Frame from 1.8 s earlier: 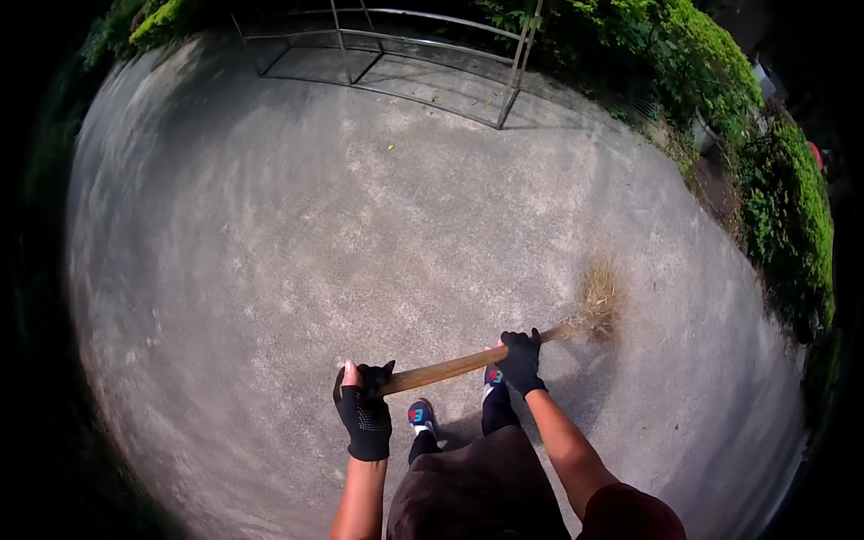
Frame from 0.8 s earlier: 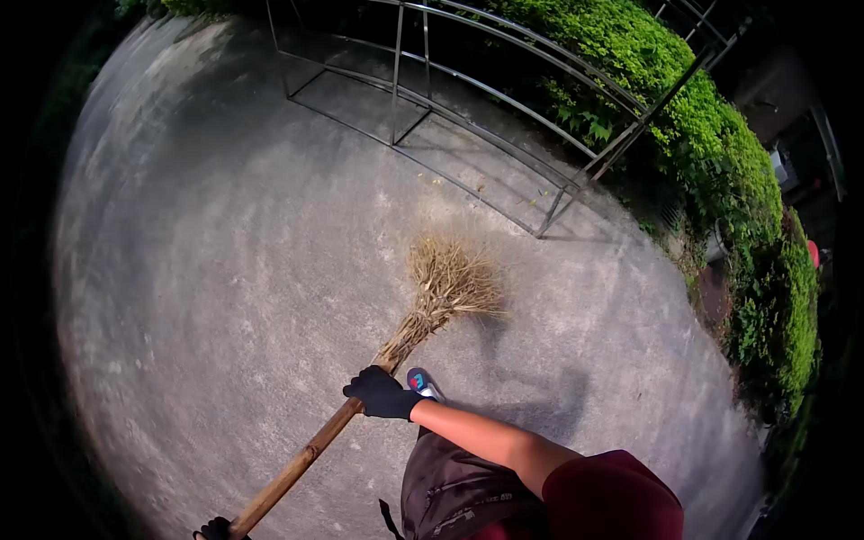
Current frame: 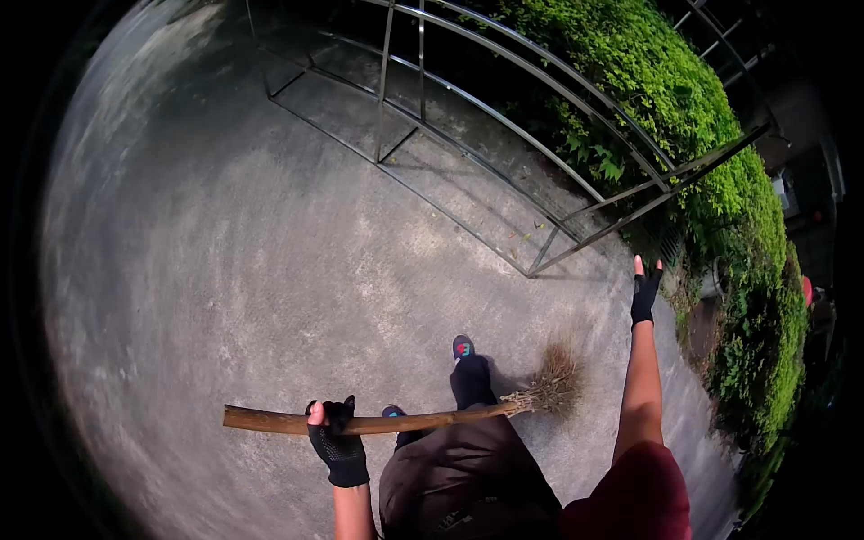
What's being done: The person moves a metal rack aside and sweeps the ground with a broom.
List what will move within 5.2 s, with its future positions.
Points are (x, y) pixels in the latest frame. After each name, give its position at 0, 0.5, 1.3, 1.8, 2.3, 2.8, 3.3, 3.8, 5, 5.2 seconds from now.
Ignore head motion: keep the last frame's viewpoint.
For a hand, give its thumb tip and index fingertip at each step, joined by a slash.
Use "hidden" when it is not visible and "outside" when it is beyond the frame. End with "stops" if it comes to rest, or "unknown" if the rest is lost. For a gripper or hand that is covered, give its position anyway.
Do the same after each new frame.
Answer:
straw broom with wooden handle: (439, 420) (520, 340) (549, 437) outside outside (478, 457) (519, 384) (423, 229) (557, 288) (595, 324)
metal rack: (445, 115) (445, 115) (606, 208) (360, 483) (271, 244) stops
left hand: (316, 406)/(324, 420) (469, 317)/(463, 338) (517, 410)/(506, 423) outside outside outside (452, 425)/(457, 429) (436, 386)/(434, 368) (539, 409)/(532, 403) (575, 388)/(578, 384)
right hand: (638, 259)/(659, 259) (723, 188)/(715, 192) (787, 230)/(753, 236) outside (520, 510)/(491, 500) (470, 437)/(460, 433) (530, 364)/(542, 361) (416, 238)/(407, 236) (533, 296)/(532, 287) (572, 324)/(575, 321)

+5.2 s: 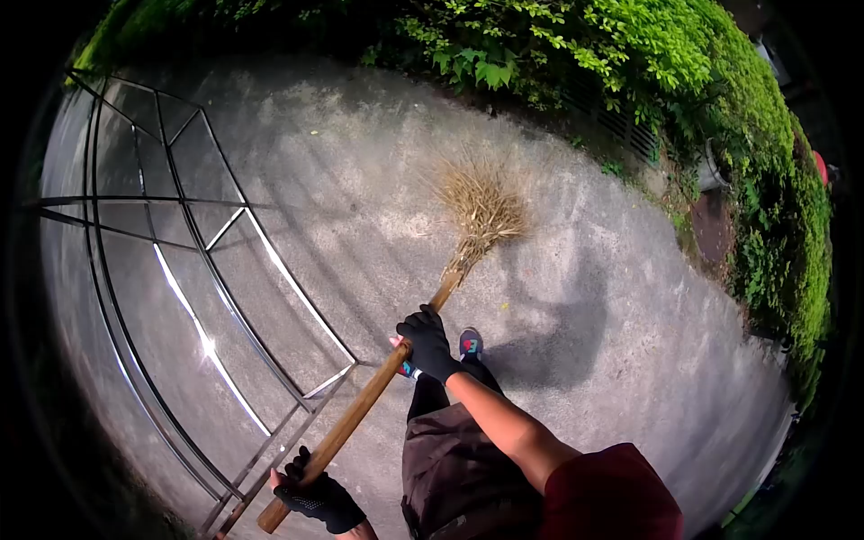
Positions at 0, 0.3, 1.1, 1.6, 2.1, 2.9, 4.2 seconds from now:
straw broom with wooden handle: (401, 354) (559, 363) (566, 398) (613, 379) (624, 356) hidden (690, 444)
metal rack: (162, 256) (162, 256) (161, 264) (275, 60) (415, 162) stops
left hand: (277, 476)/(291, 469) (467, 426)/(461, 401) (280, 456)/(274, 457) (484, 55)/(473, 47) (701, 267)/(679, 209) unknown
right hand: (399, 340)/(404, 336) (573, 368)/(576, 348) (563, 429)/(570, 426) (616, 397)/(618, 396) (635, 388)/(636, 382) unknown

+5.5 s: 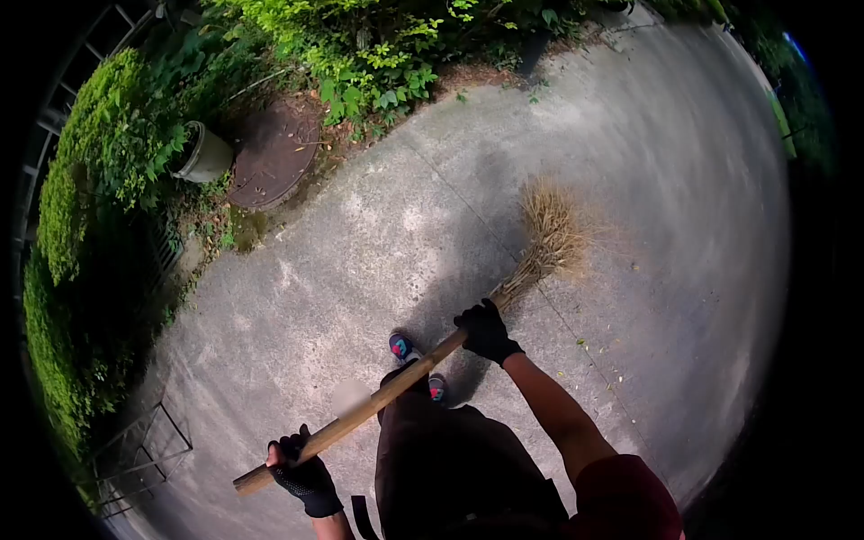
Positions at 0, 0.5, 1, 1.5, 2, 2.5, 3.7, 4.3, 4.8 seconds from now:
straw broom with wooden handle: (450, 346) (531, 196) (560, 122) (699, 191) (680, 233) (747, 166) hidden (661, 403) (754, 348)
left hand: (273, 449)/(291, 457) (448, 174)/(449, 180) (501, 64)/(509, 78) (673, 102)/(674, 108) (725, 199)/(722, 196) (763, 91)/(760, 90) unknown
right hand: (468, 340)/(464, 326) (540, 218)/(544, 214) (545, 142)/(543, 136) (696, 209)/(685, 210) (625, 279)/(628, 268) (738, 164)/(733, 159) unknown

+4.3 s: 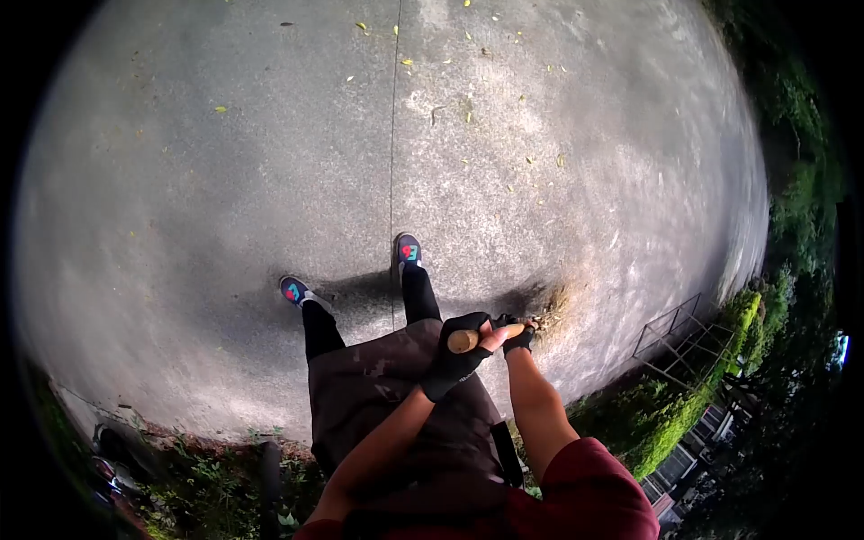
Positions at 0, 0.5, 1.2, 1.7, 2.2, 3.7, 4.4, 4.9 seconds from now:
straw broom with wooden handle: (513, 329) (148, 181) (576, 190) (531, 132) (204, 13) outside hidden outside
right hand: (524, 314)/(512, 319) (128, 198)/(137, 223) (578, 213)/(567, 220) (520, 164)/(511, 169) (187, 8)/(186, 33) outside unknown

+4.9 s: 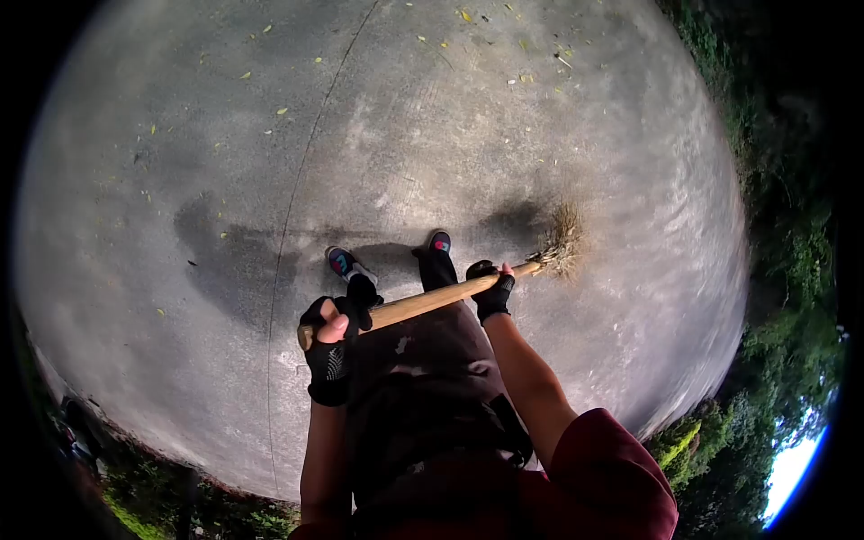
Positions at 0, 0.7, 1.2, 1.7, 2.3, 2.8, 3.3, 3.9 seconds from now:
straw broom with wooden handle: (466, 289) (346, 86) (566, 56) outside outside outside outside (666, 5)
left hand: (347, 320)/(338, 335) (221, 469)/(237, 443) outside unknown
right hand: (501, 264)/(492, 274) (320, 68)/(321, 88) (574, 89)/(569, 97) outside (606, 5)/(604, 9) outside outside (656, 37)/(647, 33)

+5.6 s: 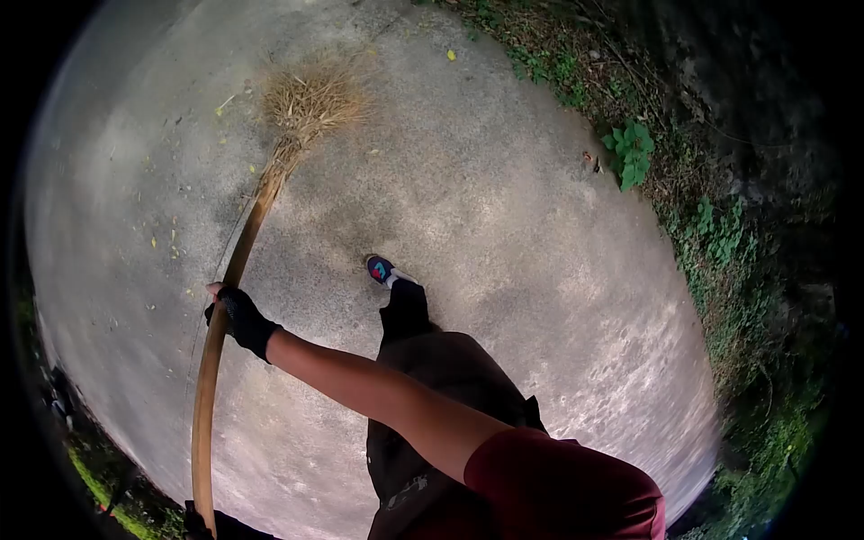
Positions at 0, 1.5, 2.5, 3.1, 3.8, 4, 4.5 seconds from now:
straw broom with wooden handle: (236, 270) (170, 92) (84, 107) (78, 101) (126, 23) hidden outside
left hand: (186, 520)/(205, 527) (56, 156)/(59, 168) unknown
right hand: (218, 284)/(223, 296) (257, 89)/(245, 101) (112, 104)/(108, 110) (106, 90)/(105, 96) (170, 15)/(165, 21) (125, 22)/(126, 23) (150, 7)/(145, 11)

